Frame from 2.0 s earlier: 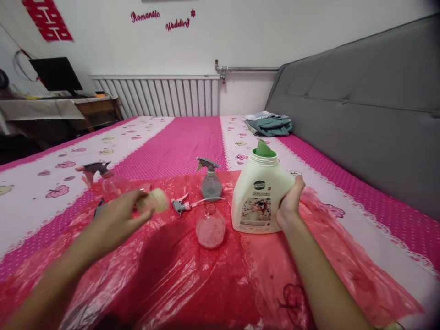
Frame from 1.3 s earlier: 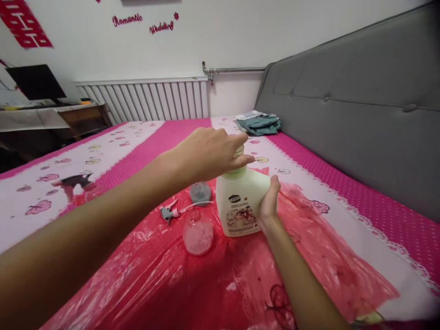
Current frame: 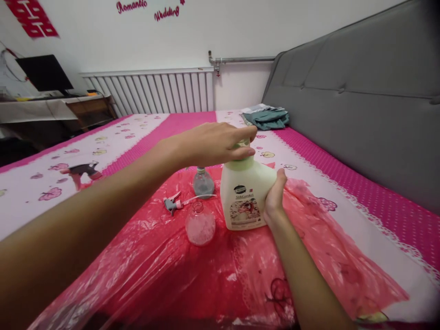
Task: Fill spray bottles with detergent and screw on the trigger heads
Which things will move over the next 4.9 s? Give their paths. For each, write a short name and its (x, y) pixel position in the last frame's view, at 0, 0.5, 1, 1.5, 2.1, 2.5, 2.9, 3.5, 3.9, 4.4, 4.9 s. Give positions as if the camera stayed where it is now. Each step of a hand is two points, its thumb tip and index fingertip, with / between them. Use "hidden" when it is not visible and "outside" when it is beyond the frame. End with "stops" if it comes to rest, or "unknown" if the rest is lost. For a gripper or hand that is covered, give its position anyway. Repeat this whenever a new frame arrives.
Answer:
white detergent jug: (246, 192) (249, 194) (260, 187) (277, 175) (270, 179) (264, 182) (258, 185) stops
translucent green detergent cap: (241, 149) (254, 149) (275, 146) (303, 131) (288, 134) (276, 136) (265, 138) stops
grey and pink trigger head: (172, 204) (172, 204) (172, 204) (172, 204) (172, 204) (172, 204) (172, 204) (167, 203) (144, 193) (124, 188) (157, 199)
left hand: (250, 151)/(245, 150) (263, 151)/(260, 151) (227, 148)/(228, 119) (173, 217)/(180, 208) (182, 227)/(194, 211) (171, 217)/(181, 202) (174, 212)/(179, 205) (170, 208)/(172, 204) (155, 201)/(156, 190) (137, 198)/(143, 188) (163, 215)/(179, 211)
right hand: (282, 167)/(255, 170) (286, 166)/(260, 168) (298, 166)/(271, 165) (324, 175)/(292, 159) unknown

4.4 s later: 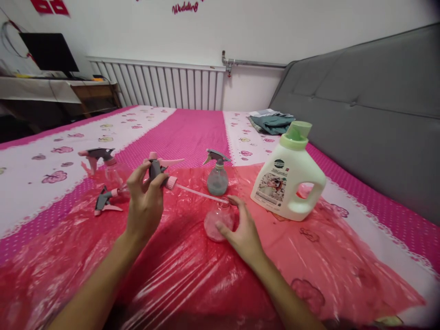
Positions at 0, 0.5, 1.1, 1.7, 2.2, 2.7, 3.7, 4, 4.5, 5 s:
grey and pink trigger head: (158, 171) (205, 183) (230, 188) (230, 190) (228, 195) (234, 198) (232, 197) (232, 198) (229, 197) (230, 201)
left hand: (163, 184)/(171, 174) (197, 203)/(218, 198) (207, 212)/(218, 191) (211, 220)/(219, 201) (227, 231)/(207, 196) (228, 230)/(223, 203) (232, 231)/(223, 203) (231, 234)/(219, 197) (229, 232)/(220, 201) (231, 237)/(218, 201)
right hand: (215, 219)/(226, 199) (206, 224)/(218, 200) (208, 224)/(223, 196) (226, 200)/(222, 192) (223, 207)/(224, 197) (225, 208)/(229, 200) (231, 209)/(227, 203) (231, 212)/(227, 200) (226, 208)/(220, 202) (223, 206)/(221, 205)

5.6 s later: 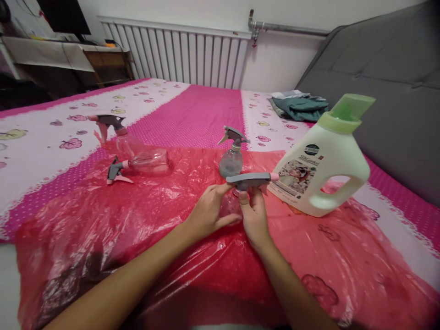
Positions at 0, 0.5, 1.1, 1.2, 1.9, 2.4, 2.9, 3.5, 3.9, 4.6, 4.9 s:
grey and pink trigger head: (250, 181) (250, 182) (249, 180) (248, 178) (250, 185) (242, 186) (239, 181) (240, 181) (240, 178) (242, 176) (245, 173)
left hand: (240, 219)/(235, 185) (240, 217)/(236, 185) (242, 218)/(235, 182) (242, 217)/(235, 181) (242, 217)/(238, 181) (242, 219)/(237, 178) (242, 217)/(239, 186) (240, 216)/(238, 185) (241, 214)/(240, 179) (242, 218)/(234, 175) (242, 218)/(235, 177)
right hand: (240, 187)/(234, 183) (234, 187)/(233, 181) (239, 210)/(248, 182) (250, 212)/(256, 179) (244, 190)/(237, 181) (237, 188)/(243, 188) (242, 187)/(237, 182) (240, 189)/(239, 184) (239, 188)/(237, 185) (234, 188)/(241, 186) (246, 186)/(243, 183)

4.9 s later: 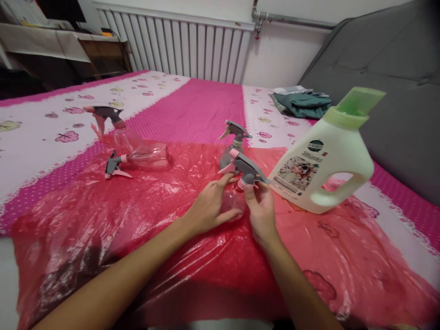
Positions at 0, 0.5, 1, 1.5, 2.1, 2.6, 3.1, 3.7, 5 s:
grey and pink trigger head: (247, 169) (240, 170) (241, 171) (241, 170) (242, 170) (243, 172) (242, 173) (243, 176) (243, 179)
right hand: (247, 181)/(244, 179) (243, 182)/(237, 179) (244, 182)/(237, 177) (239, 183)/(238, 181) (245, 182)/(235, 176) (244, 184)/(232, 179) (234, 186)/(236, 181) (241, 186)/(238, 185) (239, 190)/(240, 187)

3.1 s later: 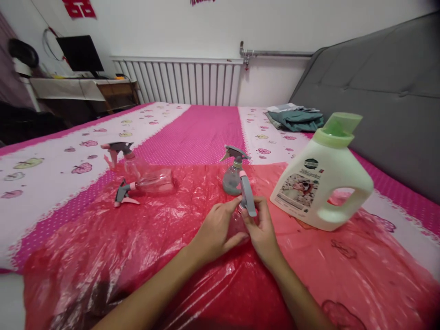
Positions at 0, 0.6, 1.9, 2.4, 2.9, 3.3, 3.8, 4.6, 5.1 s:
grey and pink trigger head: (247, 194) (248, 198) (248, 200) (250, 202) (249, 200) (248, 198) (247, 199) (254, 195) (262, 196)
right hand: (240, 208)/(242, 202) (247, 208)/(244, 206) (245, 212)/(246, 208) (249, 213)/(249, 211) (246, 210)/(256, 191) (240, 208)/(254, 188) (237, 209)/(255, 182) (243, 205)/(261, 182) (246, 204)/(271, 192)

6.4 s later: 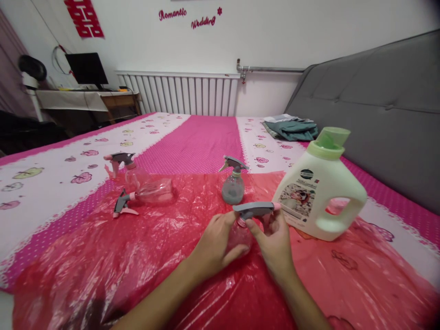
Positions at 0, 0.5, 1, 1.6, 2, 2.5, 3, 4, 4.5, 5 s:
grey and pink trigger head: (254, 211) (254, 213) (255, 211) (256, 210) (257, 212) (259, 213) (257, 215) (248, 213) (246, 209) (245, 204)
left hand: (247, 246)/(244, 215) (249, 249)/(243, 212) (246, 246)/(240, 209) (248, 245)/(241, 208) (246, 242)/(241, 207) (249, 245)/(246, 208) (248, 245)/(244, 207) (246, 244)/(243, 211) (246, 243)/(240, 206) (246, 244)/(241, 210)
right hand: (245, 214)/(256, 208) (241, 221)/(259, 212) (235, 215)/(261, 214) (277, 221)/(256, 216) unknown

